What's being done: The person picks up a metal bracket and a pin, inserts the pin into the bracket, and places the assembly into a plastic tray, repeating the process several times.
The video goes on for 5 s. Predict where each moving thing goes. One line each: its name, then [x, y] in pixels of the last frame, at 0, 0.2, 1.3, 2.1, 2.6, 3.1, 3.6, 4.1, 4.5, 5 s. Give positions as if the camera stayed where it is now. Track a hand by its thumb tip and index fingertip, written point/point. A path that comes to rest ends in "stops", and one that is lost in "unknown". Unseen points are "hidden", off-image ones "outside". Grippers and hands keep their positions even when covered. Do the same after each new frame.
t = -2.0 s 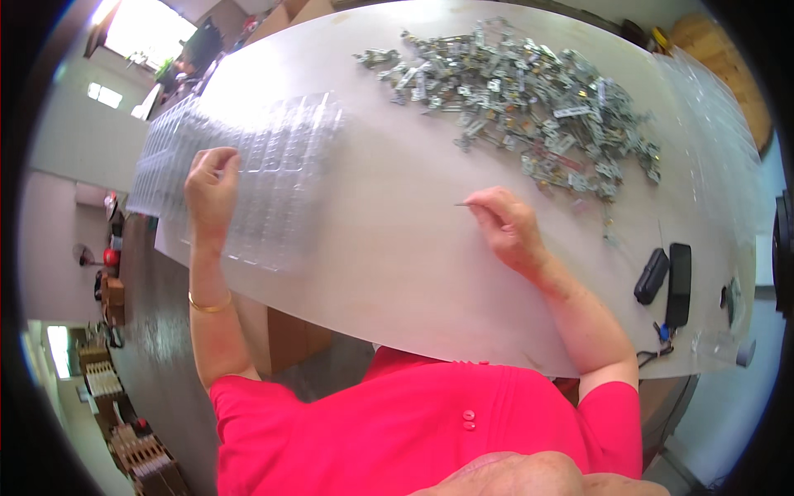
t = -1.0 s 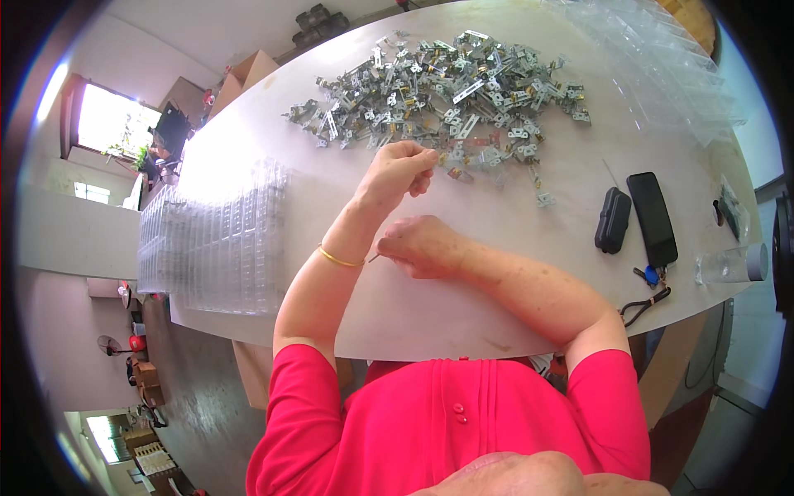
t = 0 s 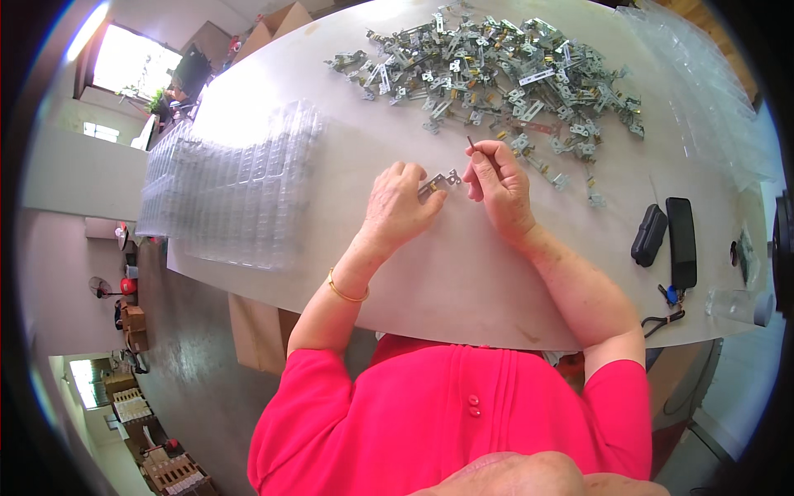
thin metal pin: [471, 145] [469, 141] [454, 160] [453, 162] [457, 153] [454, 157] [449, 156] [472, 149] [458, 165] [468, 169]
slotted metal bracket: [438, 184] [435, 177] [426, 159] [440, 173] [429, 158] [425, 159] [434, 168] [437, 177] [446, 165] [437, 157]
left hand: [435, 189]/[420, 180] [436, 189]/[421, 179] [432, 174]/[420, 166] [443, 185]/[439, 177] [431, 173]/[424, 166] [429, 172]/[419, 164] [435, 180]/[429, 168] [440, 189]/[436, 179] [431, 179]/[433, 173] [409, 159]/[428, 147]
right hand: [474, 156]/[469, 154] [474, 155]/[468, 151] [460, 170]/[460, 166] [460, 168]/[461, 165] [463, 163]/[463, 161] [461, 168]/[461, 159] [466, 159]/[454, 162] [470, 158]/[466, 161] [460, 174]/[459, 172] [472, 156]/[463, 162]

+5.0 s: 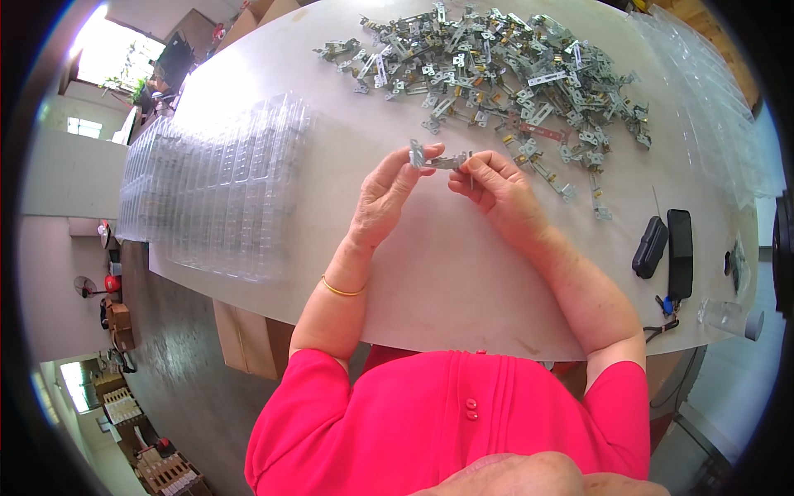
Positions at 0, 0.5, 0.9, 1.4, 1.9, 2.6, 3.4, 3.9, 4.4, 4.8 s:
thin metal pin: [471, 174] [446, 172] [448, 173] [445, 173] [455, 162] [447, 168] [457, 157] [460, 155] [451, 163] [453, 163]
slotted metal bracket: [439, 160] [429, 169] [428, 169] [436, 177] [434, 176] [431, 174] [446, 178] [450, 177] [435, 162] [445, 167]
left hand: [410, 162]/[430, 148] [415, 162]/[431, 176] [416, 163]/[426, 177] [434, 179]/[433, 179] unknown
right hand: [476, 159]/[466, 166] [454, 181]/[451, 182] [454, 181]/[451, 178] [453, 184]/[454, 176] [459, 177]/[460, 173] [459, 177]/[458, 172] [467, 163]/[461, 161] [473, 160]/[467, 160] [463, 173]/[464, 170] [462, 178]/[462, 175]

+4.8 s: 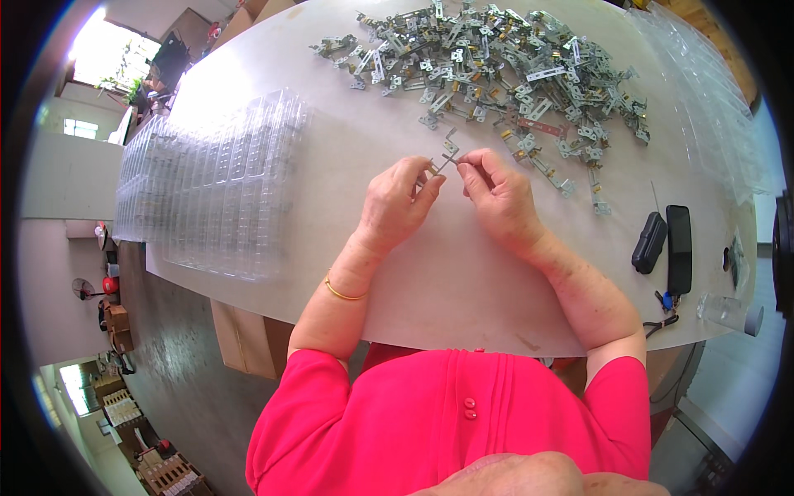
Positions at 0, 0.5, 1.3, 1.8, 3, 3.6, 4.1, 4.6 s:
thin metal pin: [450, 159] [450, 160] [466, 142] [479, 142] [460, 170] [459, 177] [457, 179] [430, 185]
slotted metal bracket: [443, 162] [441, 162] [439, 172] [459, 170] [174, 191] [186, 171] [191, 170] hidden
left hand: [438, 179]/[428, 164] [437, 177]/[426, 163] [440, 183]/[432, 175] [451, 184]/[441, 175] [169, 178]/[169, 187] [189, 164]/[187, 170] [196, 163]/[192, 168] [201, 111]/[199, 112]
right hand: [459, 174]/[459, 171] [459, 172]/[459, 175] [474, 149]/[467, 148] [485, 150]/[478, 150] [468, 175]/[467, 177] [466, 180]/[465, 181] [469, 184]/[467, 183] [443, 189]/[443, 185]

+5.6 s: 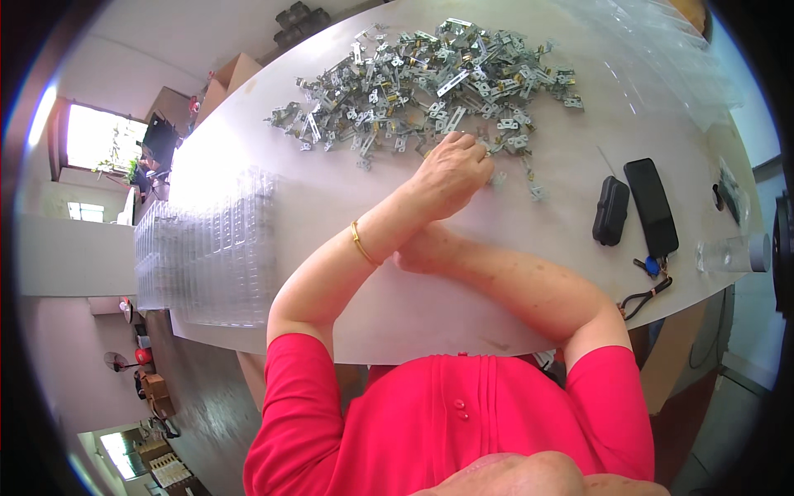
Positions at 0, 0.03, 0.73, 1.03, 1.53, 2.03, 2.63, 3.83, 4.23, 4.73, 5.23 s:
thin metal pin: hidden hidden [382, 223] [382, 184] [385, 181] [385, 186] [385, 189] [385, 184] [388, 186] [395, 176] [387, 191]
slotted metal bracket: [486, 167] [486, 170] [361, 191] [363, 194] [364, 195] [360, 195] [370, 203] [361, 202] [367, 200] [378, 207] [366, 204]
left hand: [473, 177]/[478, 175] [474, 177]/[477, 175] [368, 181]/[359, 173] [376, 193]/[368, 182] [379, 197]/[368, 186] [375, 202]/[362, 186] [383, 208]/[375, 191] [377, 203]/[364, 188] [378, 206]/[369, 190] [384, 210]/[380, 193] [378, 206]/[373, 189]
right hand: [388, 244]/[376, 240] [386, 244]/[375, 240] [387, 227]/[387, 225] [392, 191]/[393, 194] [394, 189]/[395, 190] [391, 193]/[393, 182] [393, 194]/[392, 190] [394, 191]/[394, 188] [397, 188]/[386, 190] [397, 185]/[392, 190] [391, 197]/[389, 193]

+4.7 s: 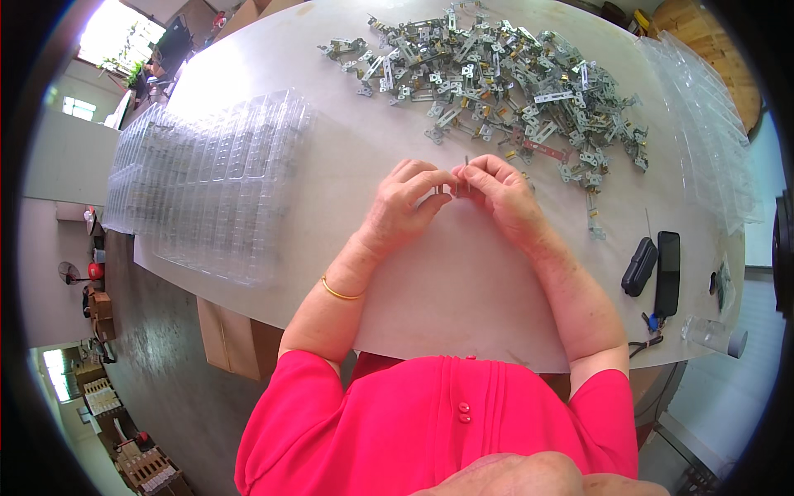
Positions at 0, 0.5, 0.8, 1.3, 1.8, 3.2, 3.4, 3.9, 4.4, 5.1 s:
thin metal pin: [466, 161] [457, 174] [482, 154] [461, 163] [444, 175] [446, 168] [446, 169] [441, 176] [450, 167] [452, 159]
slotted metal bracket: [443, 188] [431, 180] [442, 156] [412, 170] [426, 173] [425, 172] [423, 173] [440, 191] [436, 181] [434, 156]
left hand: [441, 192]/[448, 173] [436, 186]/[433, 165] [398, 159]/[420, 144] [405, 159]/[422, 167] [421, 167]/[426, 184] [417, 162]/[423, 185] [420, 169]/[424, 186] [445, 198]/[432, 195] [443, 189]/[435, 182] [428, 174]/[421, 166]
right hand: [466, 171]/[457, 174] [459, 183]/[458, 177] [487, 157]/[478, 158] [464, 171]/[459, 170] [451, 184]/[450, 181] [453, 181]/[452, 178] [452, 182]/[453, 178] [455, 181]/[449, 175] [458, 176]/[452, 174] [466, 170]/[464, 166]

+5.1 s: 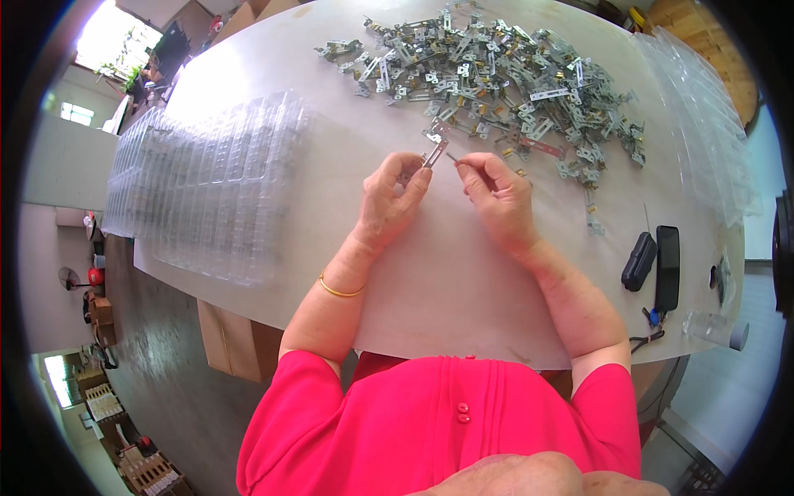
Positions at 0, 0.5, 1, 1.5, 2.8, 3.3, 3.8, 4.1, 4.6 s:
thin metal pin: [452, 157] [452, 160] [452, 161] [462, 154] [454, 160] [471, 159] stops
slotted metal bracket: [433, 155] [442, 165] [442, 164] [446, 179] [429, 171] [419, 158] [239, 165] [168, 215] [180, 212]
left hand: [428, 172]/[421, 164] [439, 181]/[430, 166] [436, 180]/[428, 165] [430, 186]/[425, 187] [426, 179]/[420, 168] [420, 163]/[412, 156] [239, 177]/[233, 173] [170, 217]/[167, 219] [181, 214]/[179, 217]
right hand: [466, 168]/[463, 164] [459, 176]/[459, 175] [457, 177]/[457, 180] [470, 162]/[468, 159] [459, 172]/[458, 172] [473, 168]/[469, 167] stops

